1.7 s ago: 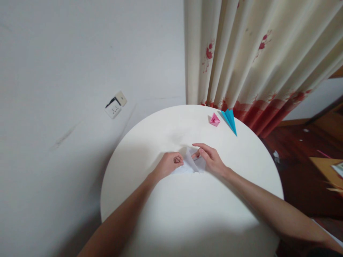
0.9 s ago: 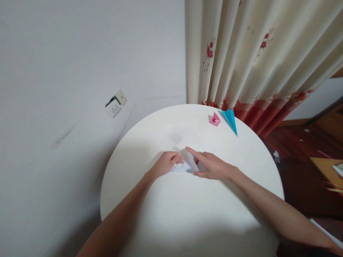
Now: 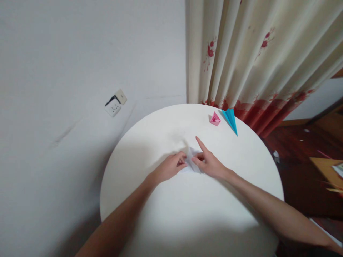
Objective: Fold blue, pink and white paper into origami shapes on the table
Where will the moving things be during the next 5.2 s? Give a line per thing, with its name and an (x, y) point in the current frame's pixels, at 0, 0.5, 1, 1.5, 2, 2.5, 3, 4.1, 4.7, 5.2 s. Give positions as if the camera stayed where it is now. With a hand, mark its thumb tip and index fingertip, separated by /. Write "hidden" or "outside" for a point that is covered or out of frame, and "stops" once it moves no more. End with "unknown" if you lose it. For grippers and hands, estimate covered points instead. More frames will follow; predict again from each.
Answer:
white origami paper: (190, 161) (188, 164) (188, 161) (187, 161) (187, 160) (187, 162) (186, 161) (188, 158) (192, 153) (189, 155)
left hand: (187, 165)/(189, 160) (185, 170)/(188, 165) (184, 169)/(191, 167) (181, 173)/(186, 169) (183, 165)/(181, 169) (178, 165)/(180, 167) (179, 165)/(180, 168) (187, 164)/(188, 150) (188, 167)/(192, 155) (189, 168)/(190, 153)
right hand: (192, 159)/(197, 137) (196, 164)/(187, 154) (197, 171)/(191, 169) (195, 168)/(193, 170) (192, 164)/(193, 164) (194, 161)/(194, 164) (193, 161)/(192, 162) (187, 163)/(187, 149) (201, 147)/(204, 136) (190, 158)/(189, 146)

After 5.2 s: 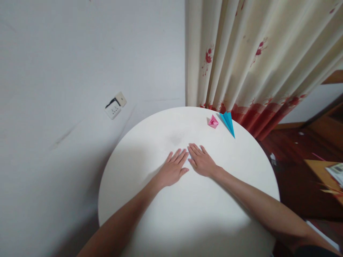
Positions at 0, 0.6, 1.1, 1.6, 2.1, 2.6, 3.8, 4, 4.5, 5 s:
left hand: (188, 169)/(190, 155) (178, 164)/(176, 152) (187, 169)/(190, 156) (187, 173)/(193, 162) (187, 172)/(187, 156) (178, 170)/(171, 156) (185, 165)/(188, 160) (186, 166)/(188, 160) (186, 164)/(188, 163) (184, 161)/(188, 157)
right hand: (190, 160)/(188, 148) (190, 161)/(188, 147) (192, 157)/(188, 147) (196, 155)/(192, 144) (191, 158)/(188, 148) (191, 158)/(189, 147) (198, 157)/(194, 153) (195, 161)/(192, 161) (191, 167)/(191, 166) (191, 161)/(191, 158)

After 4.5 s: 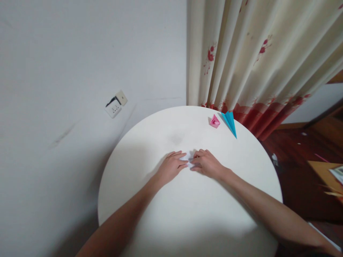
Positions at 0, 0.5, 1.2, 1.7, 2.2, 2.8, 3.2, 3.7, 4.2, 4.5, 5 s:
left hand: (187, 165)/(189, 163) (185, 162)/(189, 158) (184, 164)/(191, 163) (188, 167)/(192, 165) (189, 167)/(192, 162) (188, 163)/(191, 161) (185, 159)/(189, 160) (178, 166)/(188, 163) (183, 167)/(189, 161) (193, 177)/(189, 159) (191, 171)/(190, 159)
right hand: (192, 168)/(192, 166) (192, 161)/(191, 159) (194, 161)/(192, 157) (206, 160)/(202, 145) (193, 166)/(190, 163) (193, 164)/(191, 162) (193, 159)/(191, 161) (196, 163)/(195, 164) (189, 159)/(190, 145) (194, 158)/(191, 144) (193, 157)/(189, 148)

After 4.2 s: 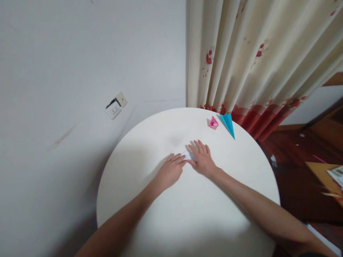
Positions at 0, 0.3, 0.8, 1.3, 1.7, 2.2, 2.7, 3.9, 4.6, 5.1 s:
left hand: (182, 167)/(188, 162) (191, 178)/(188, 160) (189, 172)/(189, 160) (185, 162)/(186, 151) (185, 161)/(186, 159) (184, 162)/(187, 158) (184, 163)/(188, 159) (183, 159)/(184, 154) (186, 164)/(187, 163) (187, 165)/(187, 163)
right hand: (187, 160)/(188, 146) (193, 159)/(190, 145) (191, 158)/(188, 149) (191, 159)/(187, 150) (191, 159)/(187, 157) (191, 161)/(187, 159) (187, 167)/(190, 152) unknown

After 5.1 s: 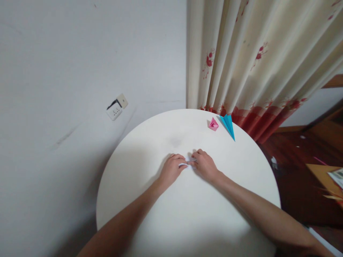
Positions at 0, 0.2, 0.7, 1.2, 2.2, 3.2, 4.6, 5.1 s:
white origami paper: (188, 161) (188, 161) (186, 163) (185, 152) (192, 156) (189, 163) (197, 156) (190, 164)
left hand: (187, 166)/(188, 165) (186, 167)/(187, 164) (184, 170)/(184, 155) (187, 160)/(183, 155) (187, 161)/(190, 158) (192, 165)/(192, 172) (190, 163)/(193, 168) (194, 167)/(194, 174)
right hand: (189, 162)/(192, 159) (190, 163)/(193, 159) (191, 164)/(191, 164) (191, 154)/(192, 159) (188, 160)/(189, 163) (188, 161)/(188, 166) (199, 148)/(195, 152) (188, 160)/(184, 165)

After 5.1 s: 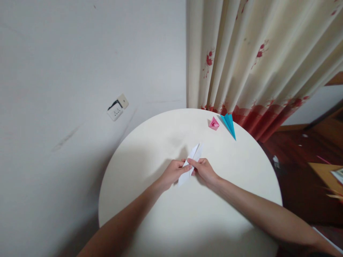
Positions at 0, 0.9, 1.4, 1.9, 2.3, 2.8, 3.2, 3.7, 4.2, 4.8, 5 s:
white origami paper: (190, 163) (189, 160) (189, 161) (187, 160) (187, 160) (189, 157) (190, 157) stops
left hand: (194, 166)/(194, 174) (191, 163)/(193, 170) (189, 161)/(190, 163) (186, 159)/(183, 157) (186, 161)/(184, 161) (186, 163)/(186, 163) (187, 164)/(189, 165) (189, 163)/(191, 161) (189, 161)/(191, 161) (188, 161)/(189, 161) (188, 160)/(188, 161)
right hand: (188, 159)/(185, 165) (188, 160)/(191, 169) (189, 159)/(192, 168) (189, 160)/(191, 166) (190, 162)/(192, 166) (188, 164)/(192, 169) (189, 163)/(192, 168) (189, 159)/(189, 165) stops

